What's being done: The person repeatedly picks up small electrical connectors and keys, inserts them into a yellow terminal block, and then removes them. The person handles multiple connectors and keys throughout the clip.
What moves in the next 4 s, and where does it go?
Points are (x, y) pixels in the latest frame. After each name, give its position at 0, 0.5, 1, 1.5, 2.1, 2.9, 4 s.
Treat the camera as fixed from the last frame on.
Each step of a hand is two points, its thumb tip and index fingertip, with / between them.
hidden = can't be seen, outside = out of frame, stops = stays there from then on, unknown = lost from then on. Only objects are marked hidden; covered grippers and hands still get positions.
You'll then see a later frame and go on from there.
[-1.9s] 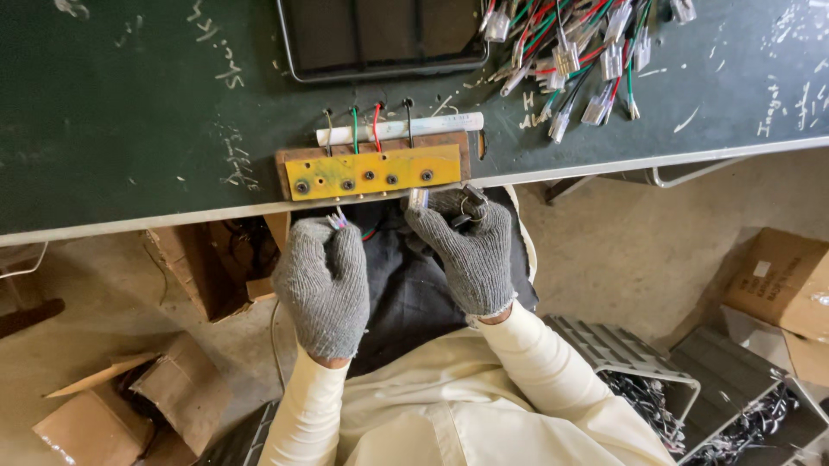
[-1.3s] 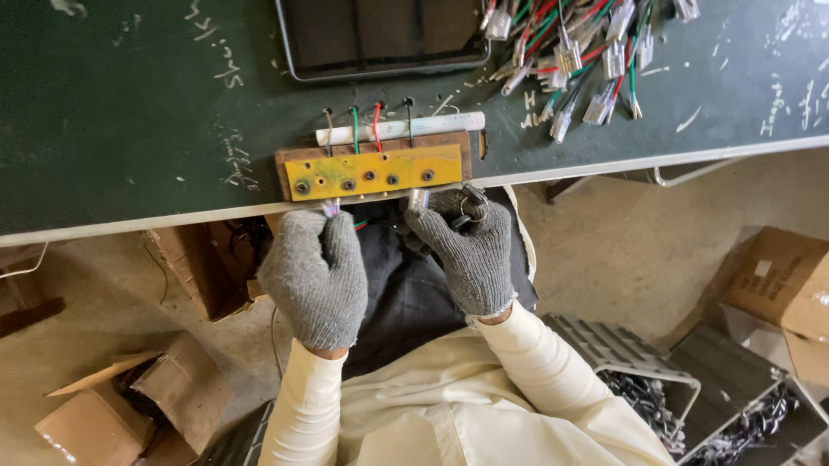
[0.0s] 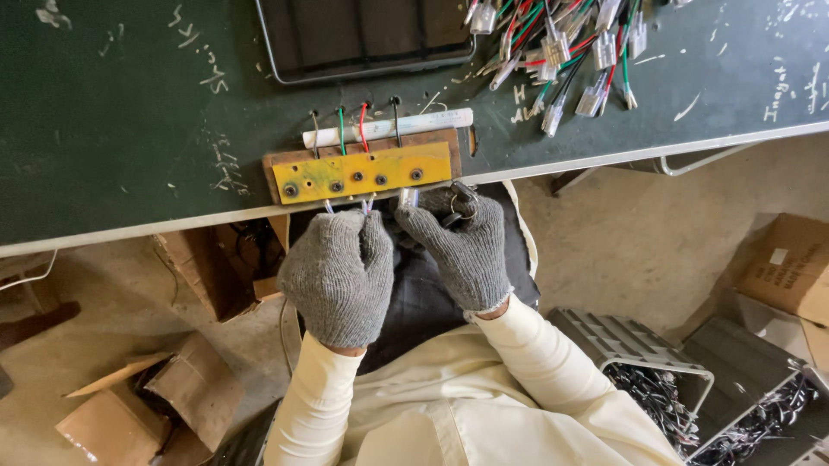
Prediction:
black ignition switch with wired connectors: (425, 223) (425, 222) (425, 220) (417, 234) (416, 244) (402, 263) (438, 243)
small keys on a ring: (461, 203) (461, 202) (462, 203) (485, 222) (476, 240) (431, 302) (403, 310)
left hand: (377, 215)/(363, 223) (372, 212)/(357, 218) (361, 208)/(350, 228) (360, 205)/(346, 206) (381, 221)/(355, 222) (439, 308)/(398, 319) (399, 315)/(387, 304)
right hand: (403, 211)/(404, 198) (404, 209)/(405, 199) (404, 210)/(405, 200) (433, 234)/(427, 223) (414, 274)/(410, 242) (397, 329)/(384, 312) (400, 291)/(384, 261)

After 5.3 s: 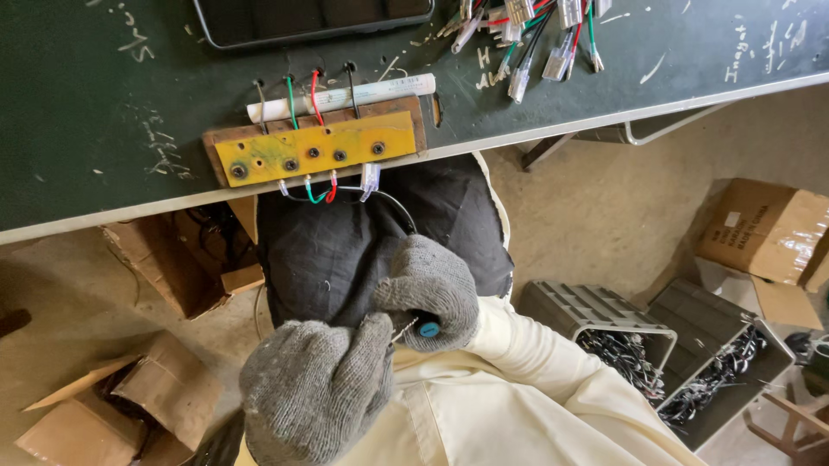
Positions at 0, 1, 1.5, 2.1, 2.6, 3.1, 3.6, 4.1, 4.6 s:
black ignition switch with wired connectors: (413, 236) (391, 240) (429, 327) hidden hidden hidden hidden hidden hidden
small keys on a ring: (396, 335) (494, 374) (551, 397) hidden hidden hidden hidden hidden hidden
black ignition switch with wires and keys: outside outside outside outside outside outside (288, 275) (329, 311) (370, 300)
left hand: (390, 351)/(382, 327) (386, 334)/(394, 294) (449, 338)/(431, 299) (575, 121)/(570, 32) (37, 66)/outside outside (354, 281)/(343, 259) (235, 263)/(238, 236) (326, 267)/(315, 247)
right hand: (382, 307)/(378, 293) (365, 330)/(363, 304) (481, 378)/(489, 327) (647, 335)/(798, 192) (490, 162)/(530, 106) (510, 201)/(531, 167) (408, 258)/(384, 228) (485, 360)/(437, 351) (396, 280)/(374, 269)

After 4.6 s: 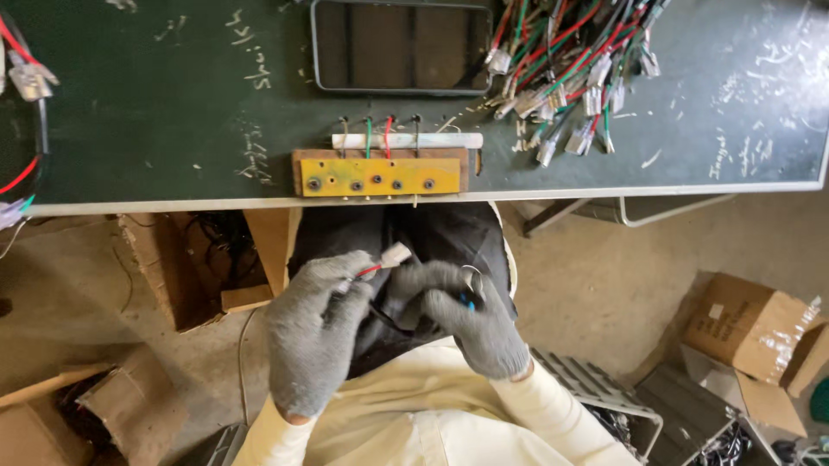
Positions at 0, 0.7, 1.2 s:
black ignition switch with wires and keys: (395, 321) (401, 305) (407, 305)
left hand: (363, 284)/(358, 265) (357, 280)/(362, 266) (384, 297)/(381, 285)

